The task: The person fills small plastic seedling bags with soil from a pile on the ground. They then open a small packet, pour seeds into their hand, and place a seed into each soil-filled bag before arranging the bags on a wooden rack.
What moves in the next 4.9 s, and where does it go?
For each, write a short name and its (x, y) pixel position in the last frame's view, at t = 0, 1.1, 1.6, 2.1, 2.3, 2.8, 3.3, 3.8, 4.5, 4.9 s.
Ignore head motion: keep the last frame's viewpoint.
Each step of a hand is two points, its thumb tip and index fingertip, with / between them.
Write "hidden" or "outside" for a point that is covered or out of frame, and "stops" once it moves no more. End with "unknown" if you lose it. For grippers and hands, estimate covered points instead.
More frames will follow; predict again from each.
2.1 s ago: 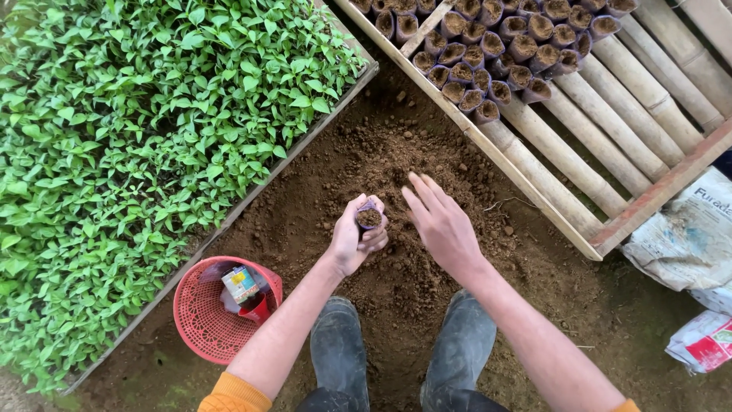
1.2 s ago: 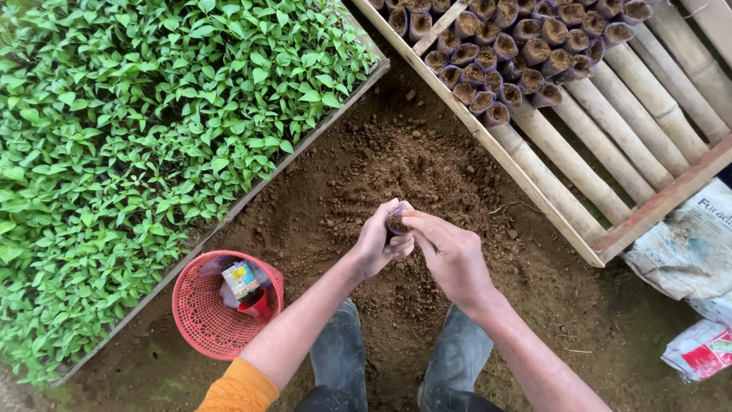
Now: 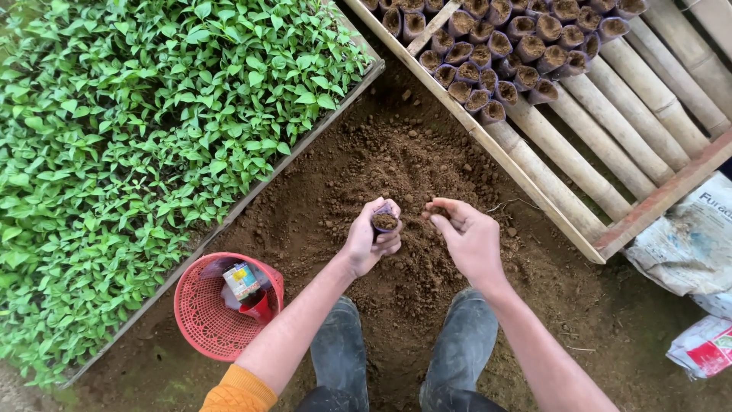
small purple seedling bag filled with soil: (384, 222) (404, 229) (383, 220) (390, 224) (398, 225) (403, 226) (397, 229) (388, 221) (395, 219) (401, 223)
left hand: (383, 202)/(394, 220) (405, 206)/(412, 229) (386, 194)/(396, 215) (387, 199)/(401, 222) (391, 196)/(411, 225) (398, 206)/(415, 226) (396, 206)/(408, 226) (387, 198)/(400, 219) (391, 196)/(405, 218) (400, 198)/(412, 221)
right hand: (435, 220)/(433, 201) (399, 256)/(396, 224) (430, 221)/(412, 202) (420, 233)/(420, 230) (409, 232)/(405, 227) (397, 260)/(397, 228) (421, 241)/(416, 209) (425, 215)/(416, 211) (424, 234)/(432, 211) (424, 226)/(413, 218)

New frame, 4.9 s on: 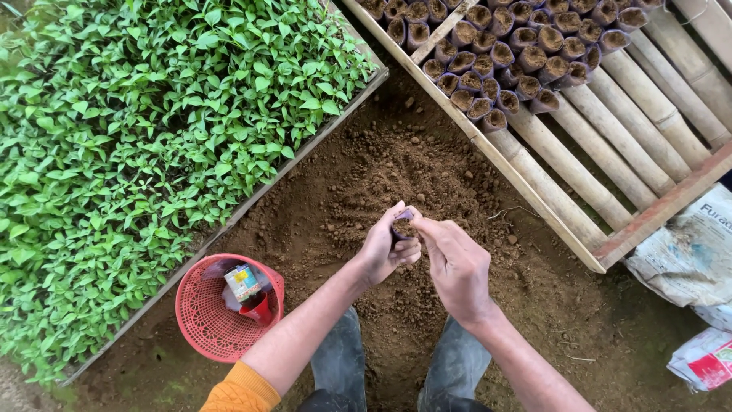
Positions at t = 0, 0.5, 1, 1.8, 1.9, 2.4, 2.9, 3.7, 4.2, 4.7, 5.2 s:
small purple seedling bag filled with soil: (403, 228) (403, 229) (405, 227) (411, 240) (410, 262) (421, 317) (422, 272) (428, 254) (560, 178) (574, 92) (574, 91)
left hand: (401, 203)/(413, 227) (406, 202)/(414, 233) (404, 206)/(418, 229) (416, 211)/(426, 242) (417, 218)/(423, 254) (445, 253)/(424, 305) (426, 223)/(460, 251) (447, 205)/(425, 256) (444, 255)/(438, 235) (431, 274)/(440, 230) (430, 274)/(439, 229)
right hand: (424, 231)/(413, 223) (410, 234)/(407, 214) (398, 261)/(402, 222) (417, 303)/(416, 270) (420, 319)/(415, 289) (427, 364)/(428, 330) (426, 308)/(428, 255) (439, 273)/(425, 232) (542, 180)/(531, 171) (569, 93)/(574, 78) (563, 86)/(571, 77)

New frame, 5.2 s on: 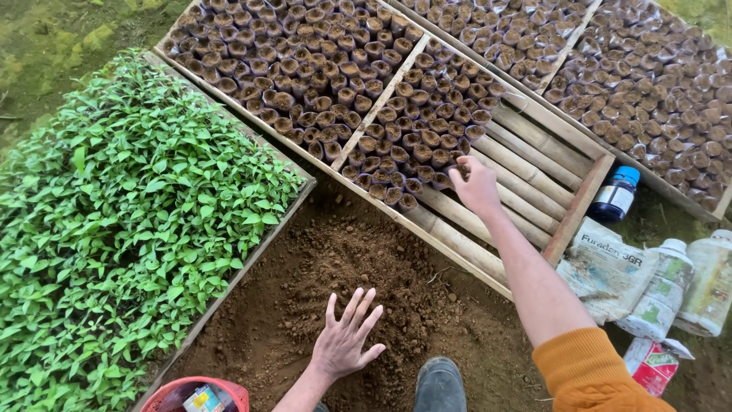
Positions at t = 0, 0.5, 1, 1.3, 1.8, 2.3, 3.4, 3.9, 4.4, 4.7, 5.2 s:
left hand: (387, 348)/(384, 304) (387, 346)/(382, 304) (420, 302)/(418, 251) (440, 265)/(441, 220) (445, 212)/(454, 182) (411, 236)/(430, 202) (341, 374)/(333, 331) (361, 387)/(355, 348) (337, 345)/(341, 323) (347, 338)/(349, 321) (319, 351)/(325, 336)
right hand: (451, 170)/(456, 162) (450, 170)/(465, 167) (448, 168)/(463, 173) (447, 170)/(459, 172) (463, 184)/(448, 169) (467, 202)/(454, 177) (370, 356)/(366, 319) (381, 346)/(372, 333) (362, 330)/(361, 320) (353, 336)/(360, 318) (348, 371)/(331, 357)

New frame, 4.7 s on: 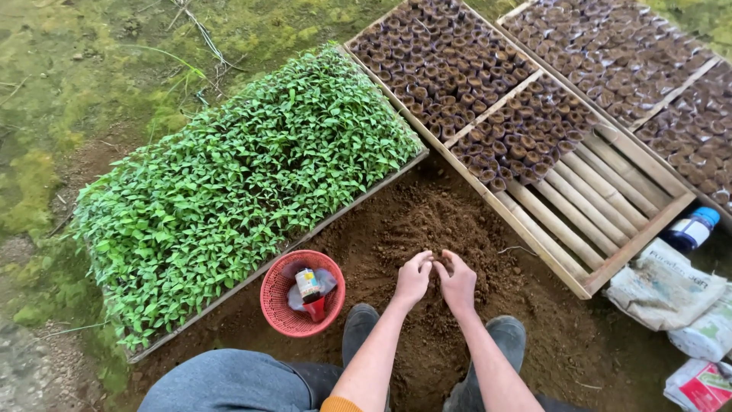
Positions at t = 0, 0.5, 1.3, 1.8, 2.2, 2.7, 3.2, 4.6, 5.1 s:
left hand: (429, 262)/(432, 253) (418, 246)/(419, 245) (368, 208)/(364, 213) (330, 283)/(329, 284) (316, 272)/(312, 268) (294, 266)/(289, 248) (294, 258)/(290, 256) (295, 282)/(298, 282) (387, 233)/(391, 227)
right hand: (434, 261)/(442, 251) (434, 270)/(427, 250) (432, 278)/(432, 255) (430, 274)/(429, 253) (434, 269)/(434, 250) (433, 269)/(432, 252) (400, 262)/(393, 248) (308, 282)/(307, 282) (401, 230)/(397, 234)

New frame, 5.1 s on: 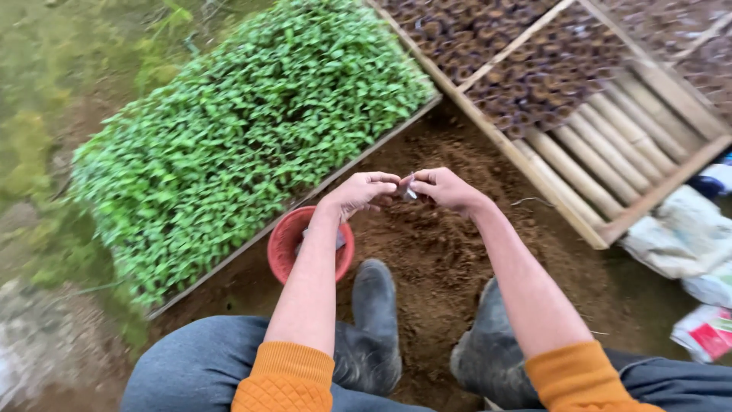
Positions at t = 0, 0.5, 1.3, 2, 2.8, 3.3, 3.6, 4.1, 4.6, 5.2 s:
small empty translucent plastic seedling bag: (407, 187) (484, 201) (462, 218) (461, 207) (466, 204) (476, 199) (480, 200) (480, 185) (475, 177) (471, 179)
left hand: (396, 189)/(399, 182) (480, 201)/(479, 186) (468, 203)/(468, 201) (464, 196)/(461, 195) (461, 197)/(462, 195) (476, 195)/(479, 193) (474, 193)/(478, 198) (473, 177)/(480, 179) (465, 170)/(468, 171) (460, 170)/(458, 157)
right hand: (410, 185)/(405, 190) (497, 194)/(486, 193) (467, 206)/(465, 210) (464, 201)/(461, 202) (473, 197)/(467, 197) (478, 196)/(476, 196) (470, 200)/(490, 189) (469, 188)/(475, 181) (479, 180)/(477, 180) (483, 180)/(480, 178)

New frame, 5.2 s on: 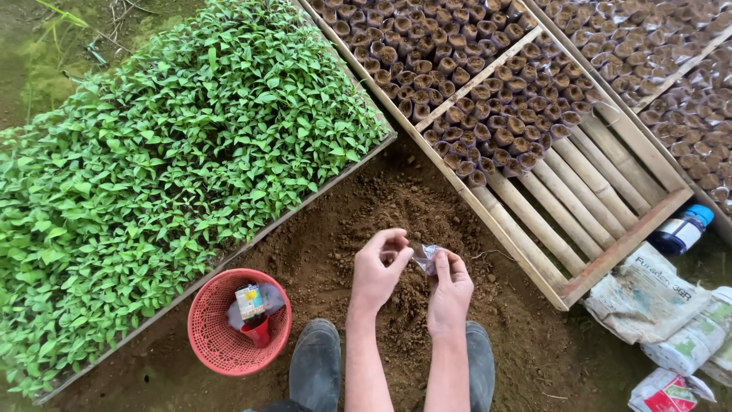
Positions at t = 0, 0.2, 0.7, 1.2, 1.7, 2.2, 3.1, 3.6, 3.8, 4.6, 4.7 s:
small empty translucent plastic seedling bag: (424, 257) (425, 256) (430, 253) (425, 248) (420, 255) (419, 245) hidden hidden hidden (404, 248) (403, 246)
left hand: (410, 252)/(409, 234) (410, 244)/(407, 225) (431, 250)/(418, 223) (421, 246)/(403, 219) (425, 247)/(402, 217) (433, 245)/(428, 229) (398, 305)/(391, 258) (401, 332)/(383, 290) (404, 334)/(391, 288) (422, 306)/(401, 265) (424, 304)/(402, 266)
right hand: (438, 254)/(436, 250) (439, 251)/(436, 250) (441, 250)/(437, 249) (422, 250)/(434, 240) (402, 257)/(412, 249) (423, 278)/(427, 258) (491, 315)/(478, 297) (428, 314)/(423, 290) (430, 282)/(424, 259) (423, 246)/(417, 241) (421, 250)/(419, 241)

